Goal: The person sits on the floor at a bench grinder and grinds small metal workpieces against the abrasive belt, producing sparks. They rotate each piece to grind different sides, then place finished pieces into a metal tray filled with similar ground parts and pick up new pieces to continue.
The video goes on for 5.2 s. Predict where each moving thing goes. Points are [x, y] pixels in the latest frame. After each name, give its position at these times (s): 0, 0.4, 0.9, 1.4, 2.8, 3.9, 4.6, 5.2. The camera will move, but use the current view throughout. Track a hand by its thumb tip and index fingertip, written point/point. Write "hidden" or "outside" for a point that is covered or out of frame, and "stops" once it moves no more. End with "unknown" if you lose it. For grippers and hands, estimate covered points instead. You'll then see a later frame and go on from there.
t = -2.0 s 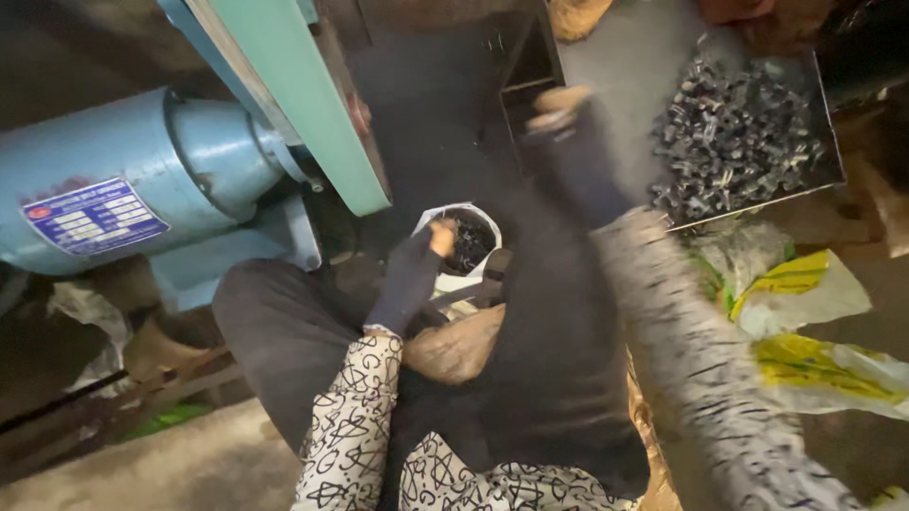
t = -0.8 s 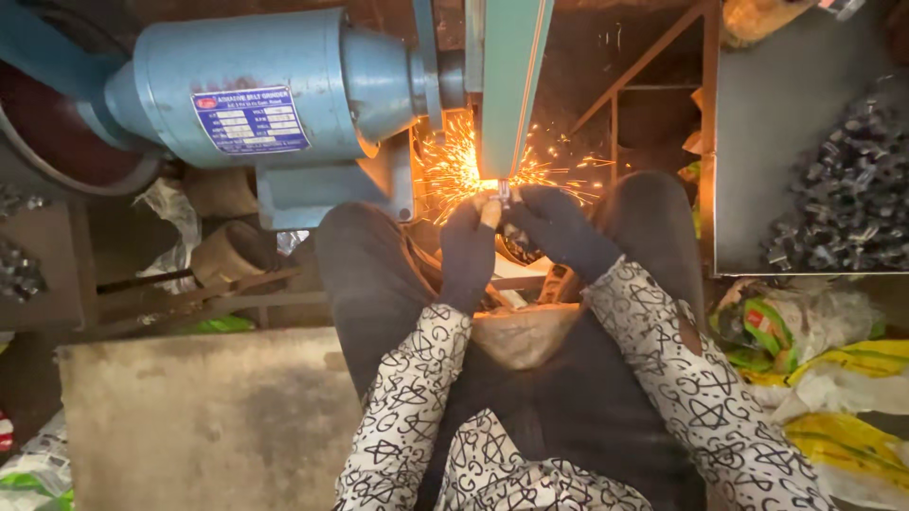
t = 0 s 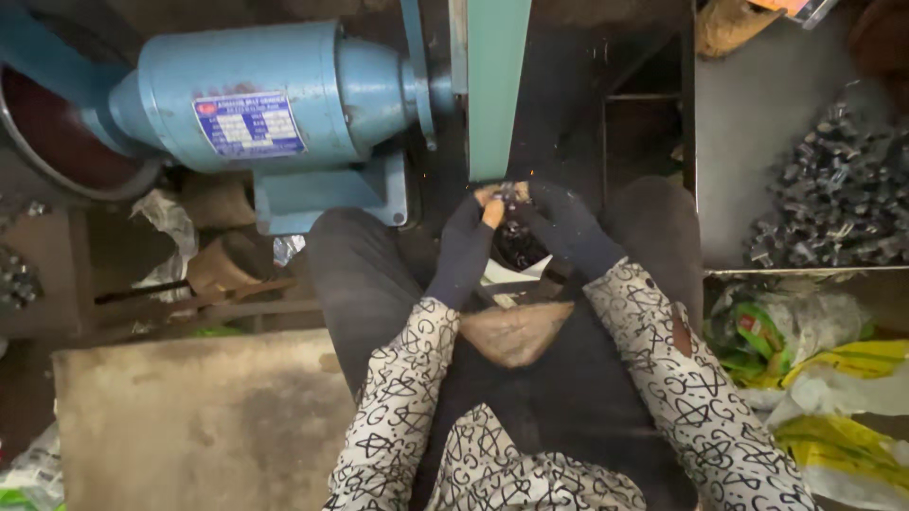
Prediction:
small metal cross-shaped workpiece: [506, 193] [491, 184] [525, 192] [495, 186] hidden hidden hidden hidden
small metal cross-shaped workpiece: hidden hidden hidden hidden [622, 135] [492, 196] [499, 199] [512, 186]
left hand: [495, 207]/[497, 193] [477, 194]/[486, 194] [511, 196]/[513, 192] [484, 198]/[484, 201] [519, 213]/[530, 208] [480, 207]/[486, 197] [493, 206]/[501, 194] [494, 200]/[496, 201]
right hand: [514, 204]/[507, 194] [508, 191]/[504, 189] [534, 201]/[528, 185] [502, 199]/[497, 202] [633, 136]/[651, 125] [494, 216]/[492, 217] [509, 216]/[508, 211] [520, 194]/[519, 198]

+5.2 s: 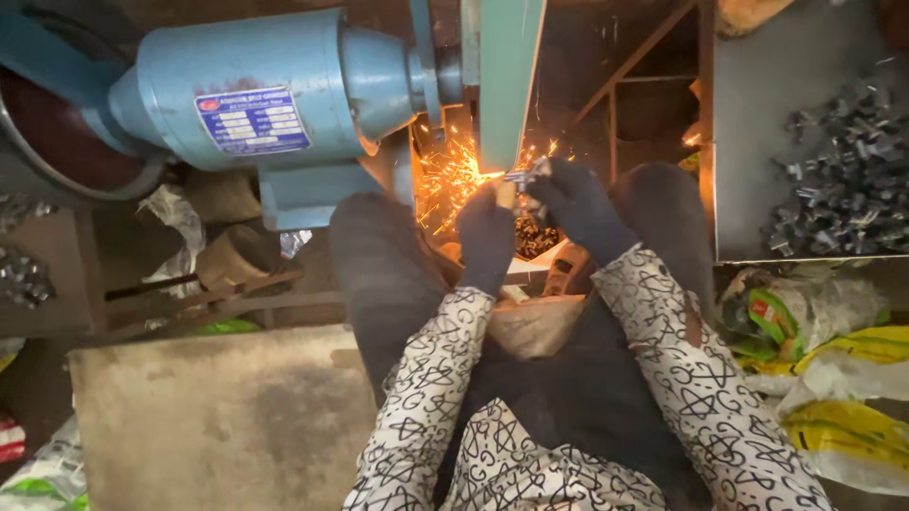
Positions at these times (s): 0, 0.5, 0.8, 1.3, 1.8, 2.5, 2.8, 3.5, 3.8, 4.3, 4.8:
small metal cross-shaped workpiece: [521, 176] [509, 205] [504, 177] [519, 175] hidden hidden hidden hidden hidden hidden hidden
small metal cross-shaped workpiece: hidden hidden hidden hidden hidden hidden [498, 182] [520, 174] [518, 177] [507, 182] [528, 175]
left hand: [504, 190]/[505, 191] [500, 205]/[495, 184] [489, 185]/[488, 187] [500, 188]/[499, 189] [532, 239]/[534, 230] [483, 206]/[486, 188] [490, 195]/[492, 182] [507, 189]/[504, 184] [505, 197]/[506, 183] [501, 196]/[505, 186] [513, 191]/[514, 186]
right hand: [530, 184]/[529, 188] [524, 220]/[513, 217] [508, 187]/[508, 185] [542, 163]/[541, 162] [742, 79]/[759, 80] [501, 240]/[496, 239] [505, 200]/[499, 207] [519, 188]/[508, 187] [526, 191]/[516, 185] [520, 188]/[516, 197] [542, 179]/[535, 184]

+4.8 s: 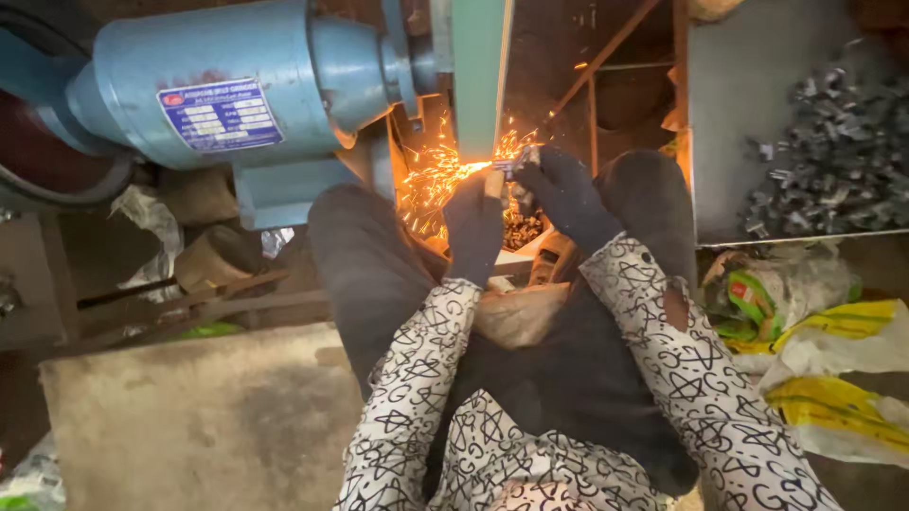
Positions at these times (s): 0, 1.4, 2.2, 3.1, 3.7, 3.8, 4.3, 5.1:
small metal cross-shaped workpiece: hidden hidden [482, 179] [485, 174] [498, 167] [499, 168] [486, 178] [505, 183]
left hand: [495, 182]/[496, 177] [467, 196]/[483, 189] [477, 193]/[482, 184] [476, 188]/[479, 178] [490, 181]/[498, 191] [491, 185]/[496, 188] [481, 188]/[490, 180] [501, 204]/[499, 178]

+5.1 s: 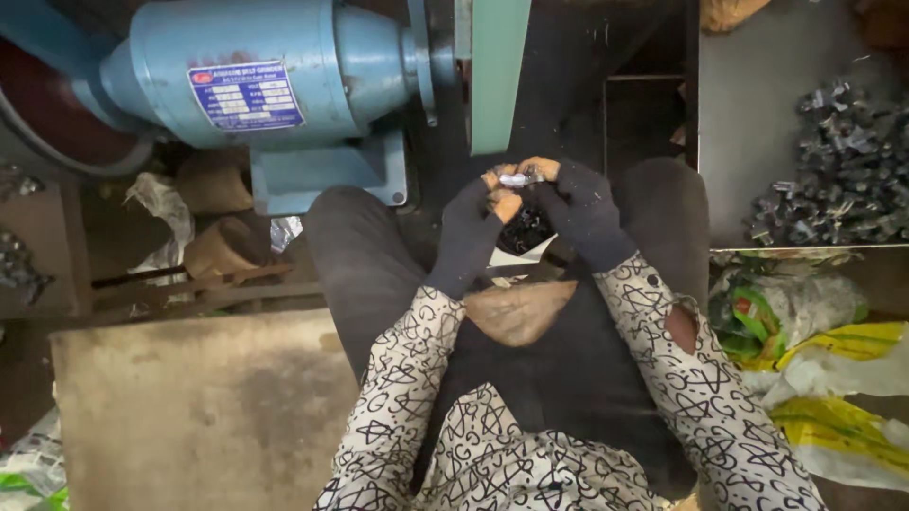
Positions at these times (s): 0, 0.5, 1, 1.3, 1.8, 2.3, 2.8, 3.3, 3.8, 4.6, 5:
small metal cross-shaped workpiece: [514, 179] [498, 183] [512, 168] [525, 168] [588, 258] hidden hidden hidden hidden hidden hidden
small metal cross-shaped workpiece: hidden hidden hidden hidden hidden hidden hidden hidden [631, 128] [492, 167] [493, 173]
left hand: [510, 200]/[508, 175] [482, 191]/[478, 170] [493, 178]/[492, 181] [511, 181]/[510, 180] [548, 267]/[555, 234] [513, 253]/[508, 227] [495, 257]/[487, 237] [491, 255]/[479, 234] [521, 202]/[531, 200] [485, 182]/[495, 177] [482, 182]/[489, 181]
right hand: [532, 188]/[525, 170] [512, 190]/[501, 197] [520, 174]/[511, 171] [539, 176]/[531, 168] [604, 253]/[593, 233] [731, 213]/[812, 157] outside [856, 23]/[878, 24] [645, 100]/[641, 92] [499, 186]/[490, 185] [496, 187]/[494, 191]

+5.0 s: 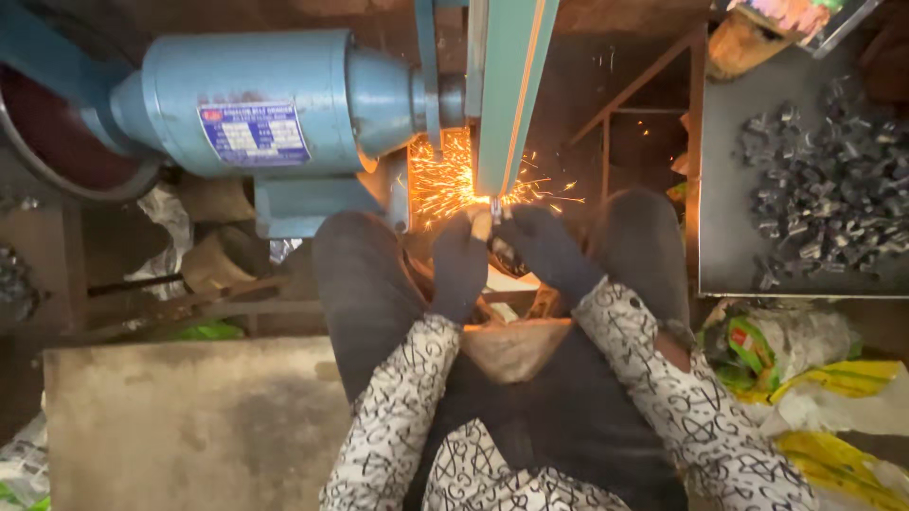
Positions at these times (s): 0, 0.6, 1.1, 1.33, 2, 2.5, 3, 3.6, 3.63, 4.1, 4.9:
small metal cross-shaped workpiece: [496, 207] [512, 201] [498, 202] [508, 201] [500, 212] [511, 196] hidden hidden hidden hidden hidden
small metal cross-shaped workpiece: hidden hidden hidden hidden hidden hidden hidden [497, 242] [495, 243] [498, 204] [513, 201]
left hand: [484, 216]/[492, 214] [504, 222]/[505, 213] [482, 210]/[487, 206] [489, 218]/[493, 210] [486, 220]/[484, 203] [490, 211]/[487, 201] [530, 271]/[523, 257] [486, 228]/[497, 216] [488, 229]/[500, 217] [487, 215]/[495, 216] [503, 218]/[510, 223]
right hand: [499, 221]/[496, 224] [519, 215]/[506, 210] [513, 209]/[509, 213] [521, 207]/[521, 210] [510, 217]/[503, 224] [521, 204]/[516, 201] [750, 138]/[764, 137] [495, 260]/[497, 266] [494, 259]/[496, 267] [499, 219]/[498, 225] [517, 218]/[510, 209]

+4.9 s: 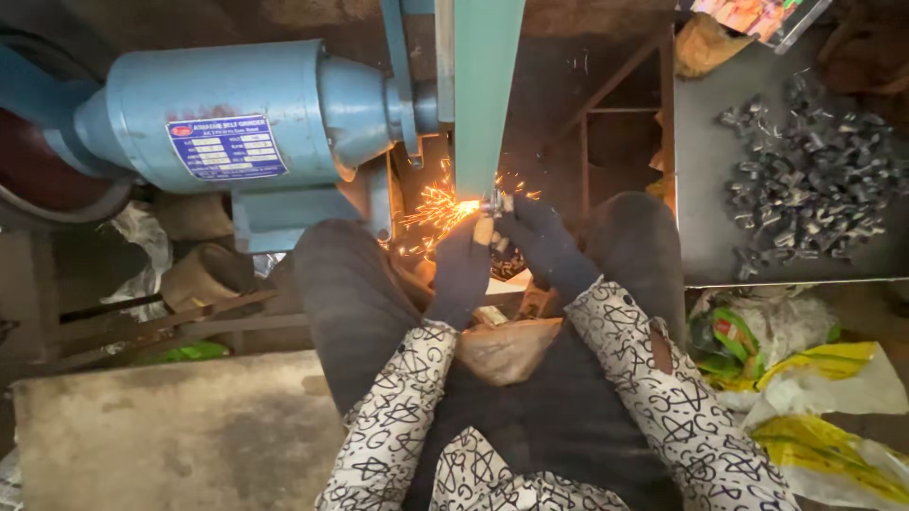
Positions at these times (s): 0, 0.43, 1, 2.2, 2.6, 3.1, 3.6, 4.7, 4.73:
small metal cross-shaped workpiece: [494, 204] [481, 219] [506, 207] hidden hidden hidden hidden hidden hidden
small metal cross-shaped workpiece: hidden hidden hidden hidden [663, 147] [480, 233] [480, 209] [495, 204] [493, 209]
left hand: [486, 222]/[492, 227] [475, 226]/[487, 219] [489, 219]/[489, 213] [492, 241]/[490, 234] [520, 256]/[520, 244] [463, 227]/[470, 213] [469, 220]/[476, 214] [481, 228]/[484, 223] [480, 227]/[484, 221]
right hand: [499, 222]/[492, 213] [493, 229]/[485, 229] [517, 216]/[512, 210] [581, 184]/[588, 166] [671, 133]/[663, 125] [489, 254]/[480, 262] [483, 225]/[475, 231] [498, 221]/[488, 218] [498, 224]/[490, 221]

